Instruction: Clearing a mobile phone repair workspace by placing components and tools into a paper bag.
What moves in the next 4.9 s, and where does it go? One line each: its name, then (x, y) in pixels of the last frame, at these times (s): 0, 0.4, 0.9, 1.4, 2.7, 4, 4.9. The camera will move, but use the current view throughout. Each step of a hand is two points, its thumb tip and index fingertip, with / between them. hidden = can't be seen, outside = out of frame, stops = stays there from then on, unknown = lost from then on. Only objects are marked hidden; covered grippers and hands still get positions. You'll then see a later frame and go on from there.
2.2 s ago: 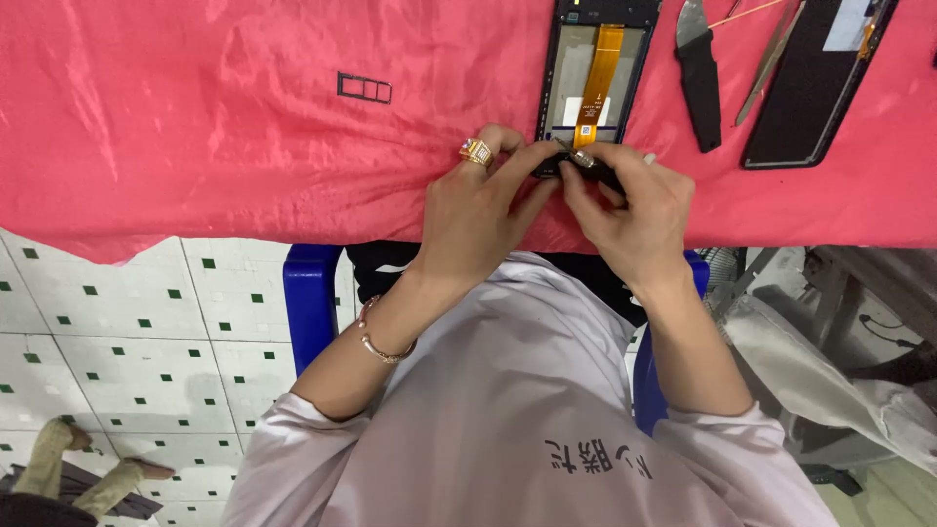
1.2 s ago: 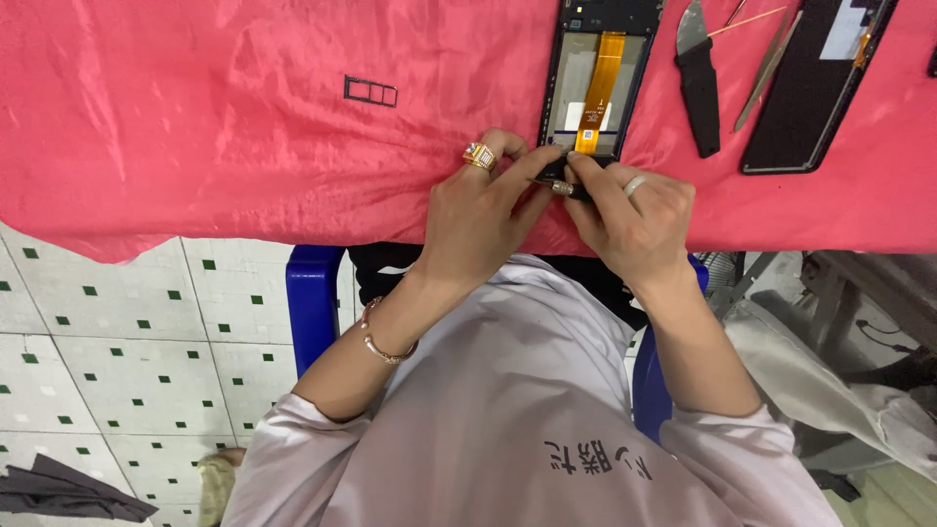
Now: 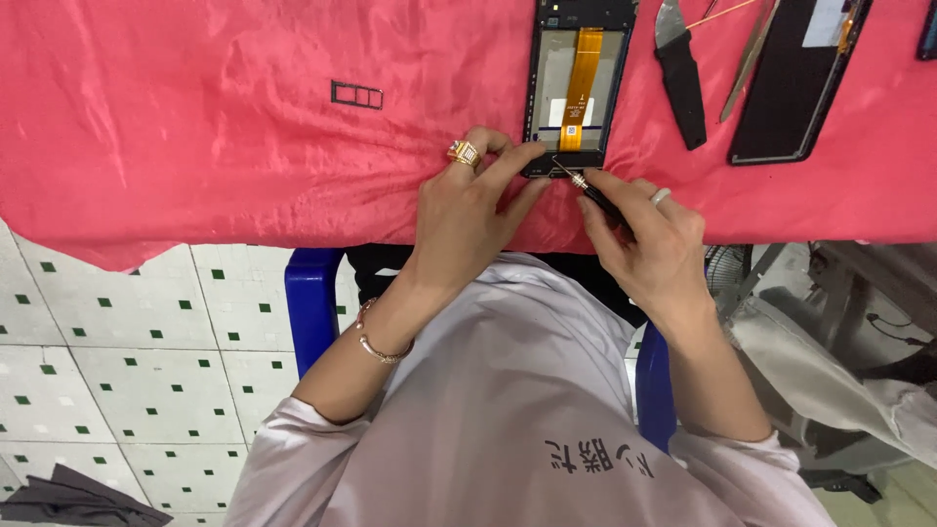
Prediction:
left hand: (546, 180)/(545, 151) (547, 184)/(545, 153) (547, 184)/(545, 152) (548, 184)/(546, 153) (550, 184)/(565, 154) (544, 184)/(547, 151) (541, 197)/(532, 154)
right hand: (586, 198)/(588, 177) (591, 198)/(594, 180) (592, 197)/(595, 180) (592, 199)/(595, 181) (594, 195)/(594, 180) (614, 181)/(631, 197) (600, 179)/(588, 187)

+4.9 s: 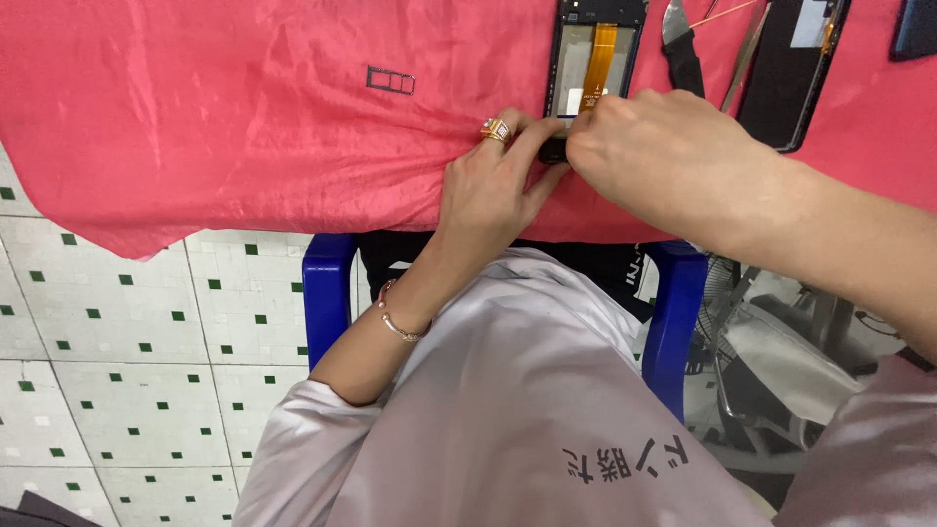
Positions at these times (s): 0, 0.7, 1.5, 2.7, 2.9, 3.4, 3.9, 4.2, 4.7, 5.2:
black precision screwdriver: hidden hidden hidden hidden hidden hidden hidden (698, 55) (715, 35) (715, 35)
left hand: (564, 166)/(556, 125) (559, 172)/(551, 127) (567, 172)/(558, 130) (564, 176)/(558, 135) (553, 179)/(558, 135) (559, 175)/(556, 135) (563, 175)/(554, 133) (562, 170)/(549, 128) (556, 85)/(551, 43) (622, 67)/(588, 34)
right hand: (623, 143)/(610, 153) (632, 142)/(618, 156) (619, 141)/(611, 157) (624, 138)/(596, 141) (604, 152)/(599, 166) (616, 145)/(611, 154) (620, 147)/(599, 147) (691, 74)/(700, 63) (739, 70)/(741, 51) (674, 83)/(656, 65)

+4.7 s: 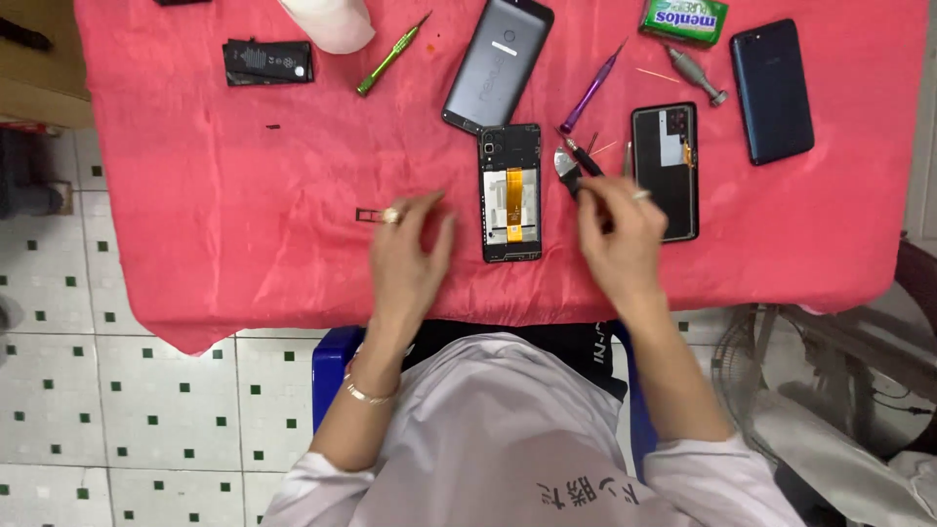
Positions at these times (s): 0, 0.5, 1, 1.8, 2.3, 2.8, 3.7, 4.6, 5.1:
opened phone body with orange ribbon cable: (511, 193) (498, 203) (415, 213) (494, 211) (506, 227) (513, 225) (532, 224) (507, 232) (495, 225)
black phone back cover: (666, 170) (666, 170) (666, 170) (671, 167) (522, 213) (531, 223) (548, 226) (563, 221) (531, 229)
left hand: (452, 217)/(443, 194) (499, 201)/(484, 183) (371, 211)/(437, 187) (473, 208)/(484, 185) (498, 228)/(493, 198) (499, 240)/(476, 189) (515, 248)/(496, 209) (478, 241)/(452, 196) (491, 242)/(490, 205)
right hand: (580, 196)/(575, 185) (540, 207)/(531, 197) (529, 87)/(557, 45) (671, 199)/(680, 172) (534, 252)/(522, 201) (511, 258)/(517, 202) (510, 286)/(530, 222) (516, 273)/(556, 217) (508, 275)/(534, 220)

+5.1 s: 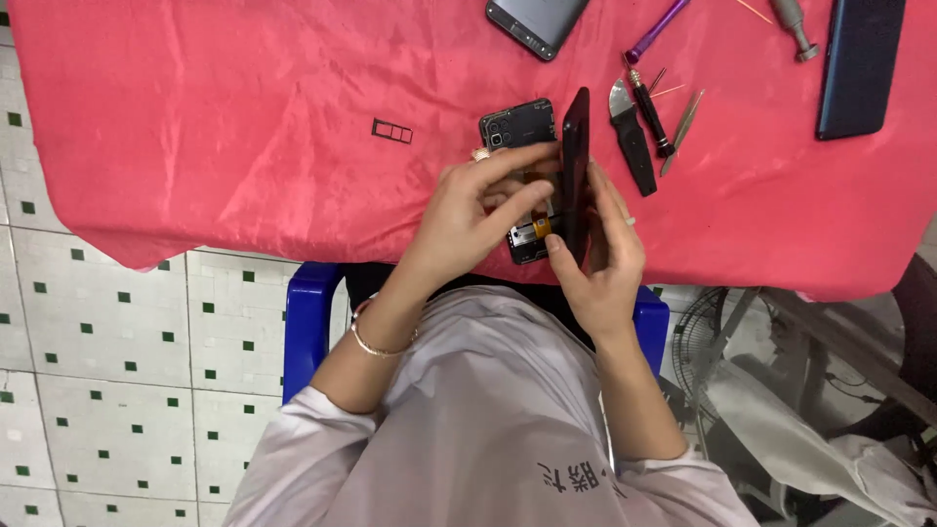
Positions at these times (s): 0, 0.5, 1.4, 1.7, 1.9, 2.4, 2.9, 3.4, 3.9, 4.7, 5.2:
black phone back cover: (575, 179) (584, 186) (499, 204) (457, 210) (458, 207) (462, 200) (472, 201) (479, 187) (473, 184) stops
left hand: (546, 191)/(553, 144) (584, 176)/(598, 169) (512, 193)/(523, 172) (473, 185)/(477, 168) (494, 180)/(498, 165) (494, 172)/(505, 163) (505, 169)/(519, 156) (518, 160)/(524, 155) (498, 153)/(503, 140) (487, 150)/(491, 141) (482, 145)/(493, 140)
right hand: (551, 232)/(599, 171) (601, 217)/(606, 186) (515, 209)/(531, 179) (494, 207)/(501, 190) (491, 193)/(500, 181) (495, 183)/(506, 183) (472, 271)/(474, 244) (523, 179)/(529, 168) (512, 168)/(514, 166) (507, 162)/(518, 175) (509, 159)/(519, 173)

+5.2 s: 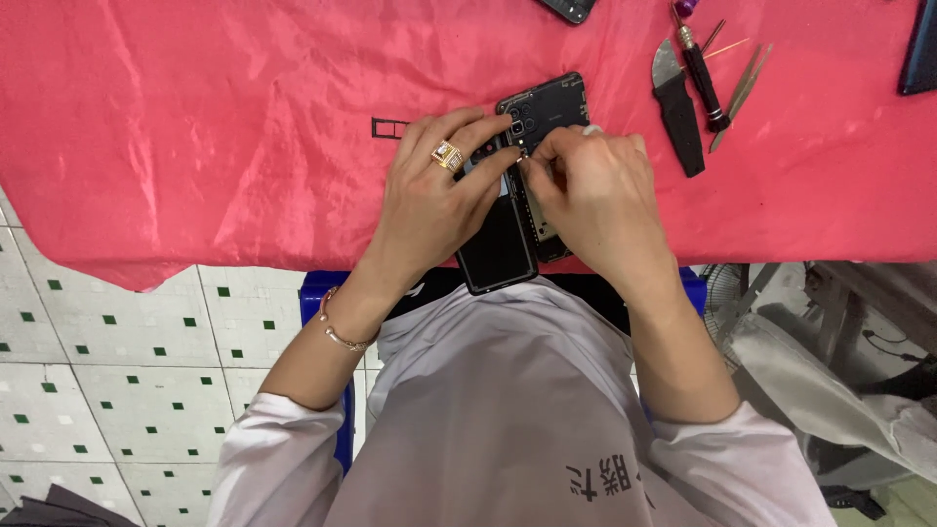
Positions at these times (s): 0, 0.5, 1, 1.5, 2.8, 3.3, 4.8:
black phone back cover: (489, 205) (489, 203) (491, 203) (492, 215) (497, 237) (559, 222) (583, 150)
left hand: (499, 155)/(513, 150) (499, 155)/(512, 149) (508, 159)/(525, 150) (522, 188)/(537, 159) (442, 202)/(445, 157) (512, 199)/(515, 138) (570, 146)/(615, 84)
right hand: (531, 162)/(543, 177) (535, 163)/(546, 175) (543, 167)/(547, 174) (598, 195)/(617, 160) (494, 330)/(488, 313) (580, 298)/(592, 278) (535, 239)/(568, 171)

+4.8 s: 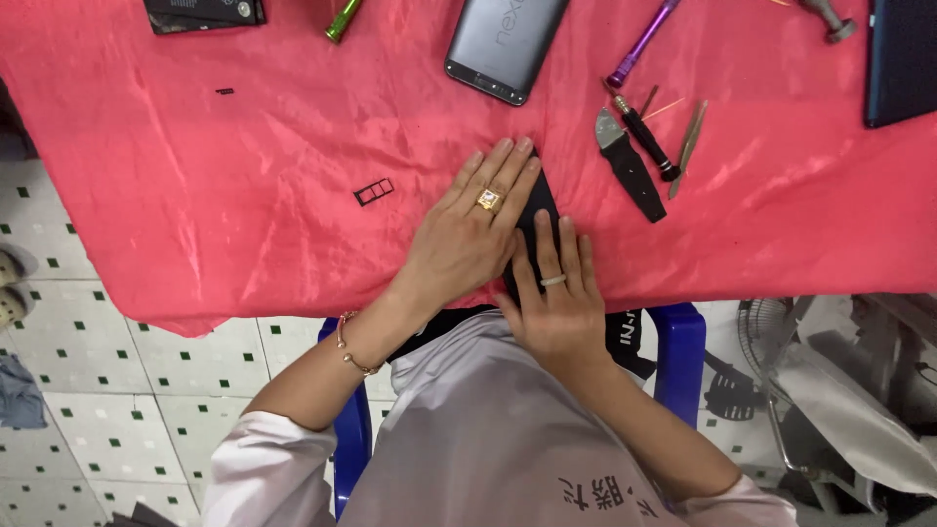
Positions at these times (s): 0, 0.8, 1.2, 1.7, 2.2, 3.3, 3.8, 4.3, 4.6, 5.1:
opened phone body with orange ribbon cable: (530, 214) (517, 227) (553, 277) (566, 306) (606, 251) (621, 239) (632, 281) (619, 316) (578, 309) (518, 266)
black phone back cover: (524, 214) (513, 255) (547, 344) (554, 381) (595, 296) (605, 274) (617, 329) (611, 362) (566, 346) (504, 292)
left hand: (517, 209)/(542, 159) (492, 226)/(475, 194) (517, 387)/(503, 363) (532, 410)/(524, 389) (531, 344)/(536, 327) (505, 337)/(505, 311) (522, 406)/(516, 387) (543, 400)/(548, 391) (523, 382)/(524, 374) (494, 299)/(500, 285)
right hand: (487, 292)/(514, 232) (503, 311)/(562, 235) (568, 361)/(598, 312) (596, 388)/(578, 345) (641, 313)/(599, 213) (636, 290)/(613, 237) (644, 332)/(637, 303) (615, 385)/(614, 340) (594, 375)/(606, 341) (513, 293)/(513, 287)

